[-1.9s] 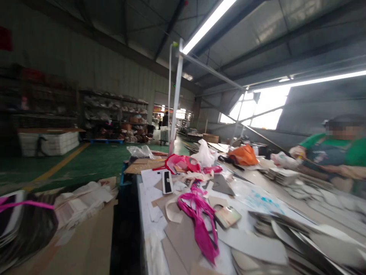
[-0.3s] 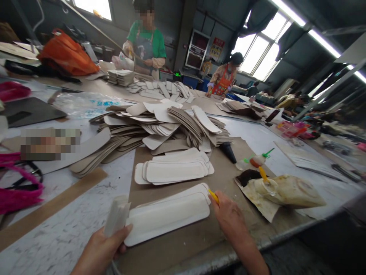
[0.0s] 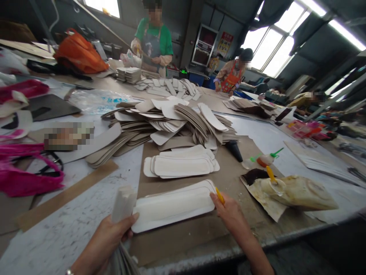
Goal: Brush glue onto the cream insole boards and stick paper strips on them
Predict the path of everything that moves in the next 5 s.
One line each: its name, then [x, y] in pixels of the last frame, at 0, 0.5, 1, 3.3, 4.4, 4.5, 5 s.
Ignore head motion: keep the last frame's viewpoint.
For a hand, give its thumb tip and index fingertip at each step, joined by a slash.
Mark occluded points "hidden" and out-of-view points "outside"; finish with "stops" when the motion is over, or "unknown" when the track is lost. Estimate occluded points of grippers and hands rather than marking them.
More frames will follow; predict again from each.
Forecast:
yellow-handled glue brush: [221, 199] [225, 212] [224, 204] [244, 182] [222, 161] [226, 161] [237, 178]
bundle of paper strips: [123, 225] [114, 237] [115, 217] [123, 201] [142, 179] [138, 181] [114, 199]
cream insole board: [173, 208] [178, 207] [174, 202] [185, 169] [184, 167] [183, 167] [187, 175]
left hand: [142, 210]/[136, 219] [135, 214]/[130, 221] [136, 205]/[131, 212] [142, 197]/[138, 204] [157, 173]/[149, 185] [155, 174]/[146, 187] [138, 179]/[132, 194]
right hand: [214, 193]/[216, 205] [209, 198]/[214, 208] [211, 187]/[214, 198] [235, 171]/[231, 183] [216, 160]/[217, 166] [218, 157]/[220, 166] [221, 166]/[228, 178]

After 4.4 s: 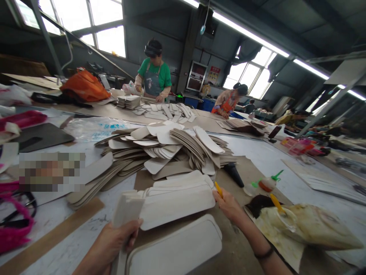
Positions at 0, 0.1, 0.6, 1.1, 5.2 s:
yellow-handled glue brush: [220, 191] [223, 192] [238, 219] [235, 238] [322, 245]
bundle of paper strips: [126, 228] [119, 234] [81, 274] outside outside
cream insole board: [177, 205] [176, 206] [181, 219] [172, 237] [175, 198]
left hand: [145, 217]/[134, 236] [142, 221]/[129, 240] [117, 238]/[108, 258] [114, 260]/[104, 267] [137, 269]/outside
right hand: [213, 190]/[215, 198] [215, 188]/[218, 199] [218, 204]/[228, 218] [214, 216]/[223, 227] [313, 230]/[315, 238]

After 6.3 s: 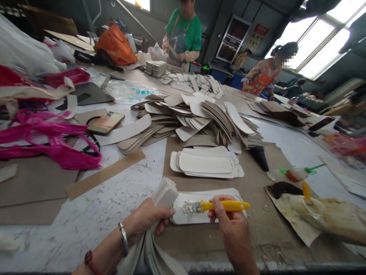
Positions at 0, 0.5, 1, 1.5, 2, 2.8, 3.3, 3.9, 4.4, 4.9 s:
yellow-handled glue brush: [216, 206] [235, 213] [263, 219] [226, 215] [265, 216] [262, 216] [268, 223] [259, 218] [288, 229] [239, 216]
left hand: [178, 211]/[170, 216] [178, 211]/[169, 221] [181, 213]/[171, 225] [179, 215]/[169, 227] [180, 214]/[169, 232] [181, 214]/[170, 227] [180, 214]/[169, 229] [179, 214]/[169, 229] [177, 211]/[167, 224] [175, 216]/[171, 231]
right hand: [215, 197]/[214, 202] [232, 206]/[231, 209] [258, 213]/[257, 214] [223, 209]/[221, 210] [263, 211]/[260, 211] [263, 212]/[260, 212] [260, 215]/[258, 213] [256, 214]/[253, 213] [281, 219]/[277, 217] [214, 212]/[210, 221]

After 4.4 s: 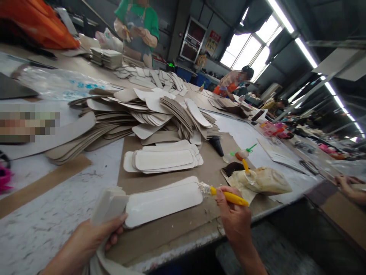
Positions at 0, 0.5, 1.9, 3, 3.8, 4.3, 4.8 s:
yellow-handled glue brush: [224, 196] [180, 197] [152, 195] [171, 199] [191, 191] [192, 192] [209, 190]
bundle of paper strips: [104, 228] [86, 235] [94, 241] [95, 241] [99, 219] [100, 228] [92, 223]
cream insole board: [165, 203] [165, 203] [165, 203] [165, 203] [160, 203] [161, 202] [157, 204]
white paper strip: hidden hidden [156, 215] [159, 205] [160, 204] [160, 203] [157, 203]
left hand: [129, 211]/[119, 228] [117, 217]/[115, 235] [125, 206]/[121, 209] [124, 209]/[117, 216] [124, 207]/[116, 218] [125, 206]/[117, 217] [119, 210]/[105, 229]
right hand: [219, 190]/[218, 190] [156, 200]/[156, 210] [145, 203]/[150, 209] [169, 200]/[172, 202] [189, 192]/[190, 194] [189, 192]/[191, 195] [203, 185]/[204, 197]

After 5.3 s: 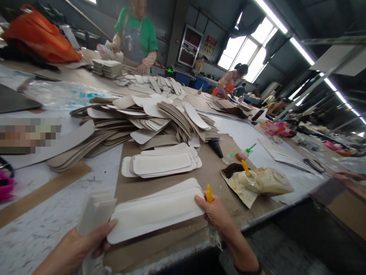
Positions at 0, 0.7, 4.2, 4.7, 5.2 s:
yellow-handled glue brush: [211, 210] [205, 200] [285, 186] [202, 198] [168, 200]
bundle of paper strips: [93, 231] [95, 229] hidden [105, 233] [95, 244]
cream insole board: [156, 213] [161, 200] hidden [158, 165] [158, 165]
white paper strip: [157, 212] [165, 203] hidden [158, 165] [158, 165]
left hand: [121, 217]/[105, 239] [118, 208]/[112, 221] unknown
right hand: [195, 194]/[198, 202] [196, 185]/[198, 191] [280, 176]/[278, 182] [201, 192]/[202, 192] [160, 197]/[167, 197]

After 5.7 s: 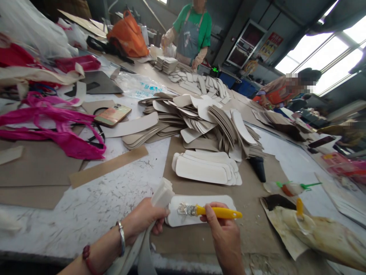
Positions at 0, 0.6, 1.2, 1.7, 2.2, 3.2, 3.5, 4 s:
yellow-handled glue brush: [209, 212] [237, 217] [248, 219] [257, 220] [274, 227] [213, 239] [215, 238] [244, 234]
bundle of paper strips: [150, 222] [155, 217] [160, 215] [159, 214] [155, 217] [171, 241] [171, 240] [148, 239]
white paper strip: hidden hidden hidden hidden hidden [193, 218] [197, 220] [238, 249]
left hand: [171, 212]/[164, 219] [173, 211]/[165, 224] [176, 211]/[166, 228] [175, 211]/[164, 230] [175, 210]/[165, 221] [198, 243]/[193, 235] [199, 235]/[192, 229] [171, 225]/[164, 230]
right hand: [206, 206]/[206, 207] [233, 212]/[233, 213] [242, 212]/[240, 214] [256, 215]/[254, 216] [267, 220]/[265, 218] [198, 223]/[195, 230] [202, 222]/[197, 229] [223, 225]/[225, 235]

